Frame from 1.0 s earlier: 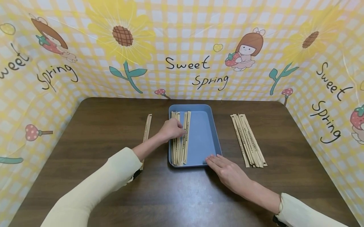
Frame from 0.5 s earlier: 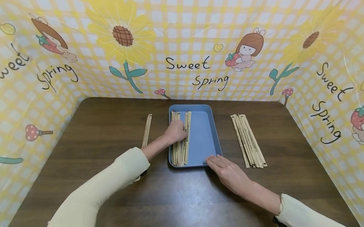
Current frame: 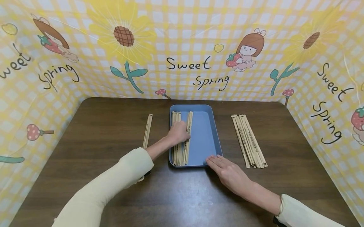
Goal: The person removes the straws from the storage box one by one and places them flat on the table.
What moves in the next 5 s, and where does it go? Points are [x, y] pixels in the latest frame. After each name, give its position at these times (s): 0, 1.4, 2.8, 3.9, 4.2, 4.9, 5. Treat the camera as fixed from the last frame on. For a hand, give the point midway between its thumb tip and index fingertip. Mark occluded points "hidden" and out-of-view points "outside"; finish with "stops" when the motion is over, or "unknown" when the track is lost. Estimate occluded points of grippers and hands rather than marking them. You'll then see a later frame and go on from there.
paper-wrapped straw: [187, 137] [175, 130] [143, 138] stops
left hand: [178, 135] [170, 124] [140, 131] [141, 133] [140, 131] [159, 122] [163, 121]

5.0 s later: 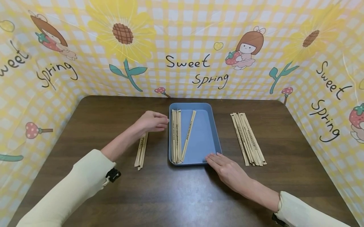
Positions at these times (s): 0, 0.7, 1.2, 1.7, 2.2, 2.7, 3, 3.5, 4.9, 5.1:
paper-wrapped straw: [189, 135] [189, 135] [189, 135] [190, 136] [191, 136] [183, 127] [171, 125] [152, 128] [141, 137] [141, 137]
left hand: [162, 120] [178, 125] [178, 132] [181, 133] [183, 133] [178, 124] [166, 120] [147, 124] [136, 131] [138, 126]

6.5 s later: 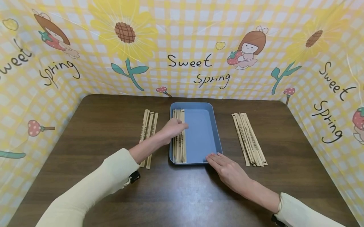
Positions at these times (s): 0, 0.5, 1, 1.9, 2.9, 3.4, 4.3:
paper-wrapped straw: hidden [184, 136] [188, 137] [189, 135] [167, 127] [152, 128] [139, 135]
paper-wrapped straw: [184, 136] [188, 137] [192, 138] stops
left hand: [177, 128] [181, 123] [178, 132] [182, 134] [162, 123] [147, 125] [135, 131]

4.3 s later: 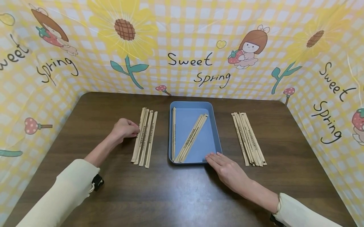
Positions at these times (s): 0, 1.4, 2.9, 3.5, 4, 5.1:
paper-wrapped straw: [190, 137] [190, 137] [190, 137] [191, 137] [188, 133] [161, 128]
left hand: [134, 130] [154, 121] [186, 137] [184, 136] [182, 132] [156, 124]

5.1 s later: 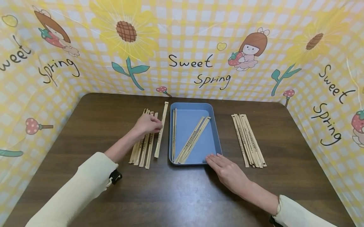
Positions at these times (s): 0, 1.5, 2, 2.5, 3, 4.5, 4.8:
paper-wrapped straw: [162, 129] [137, 135] stops
left hand: [156, 125] [133, 130] [133, 130] [131, 130] [135, 126] [181, 129] [184, 131]

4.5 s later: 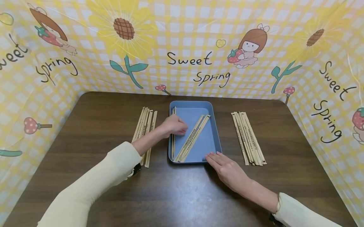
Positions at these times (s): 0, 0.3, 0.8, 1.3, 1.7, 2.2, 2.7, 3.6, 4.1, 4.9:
paper-wrapped straw: [190, 137] [190, 137] [192, 138] [191, 138] [188, 132] [175, 124] [156, 124] [136, 132] stops
left hand: [181, 128] [183, 130] [184, 136] [184, 134] [182, 129] [170, 118] [151, 119] [132, 127] [133, 129] [150, 122]

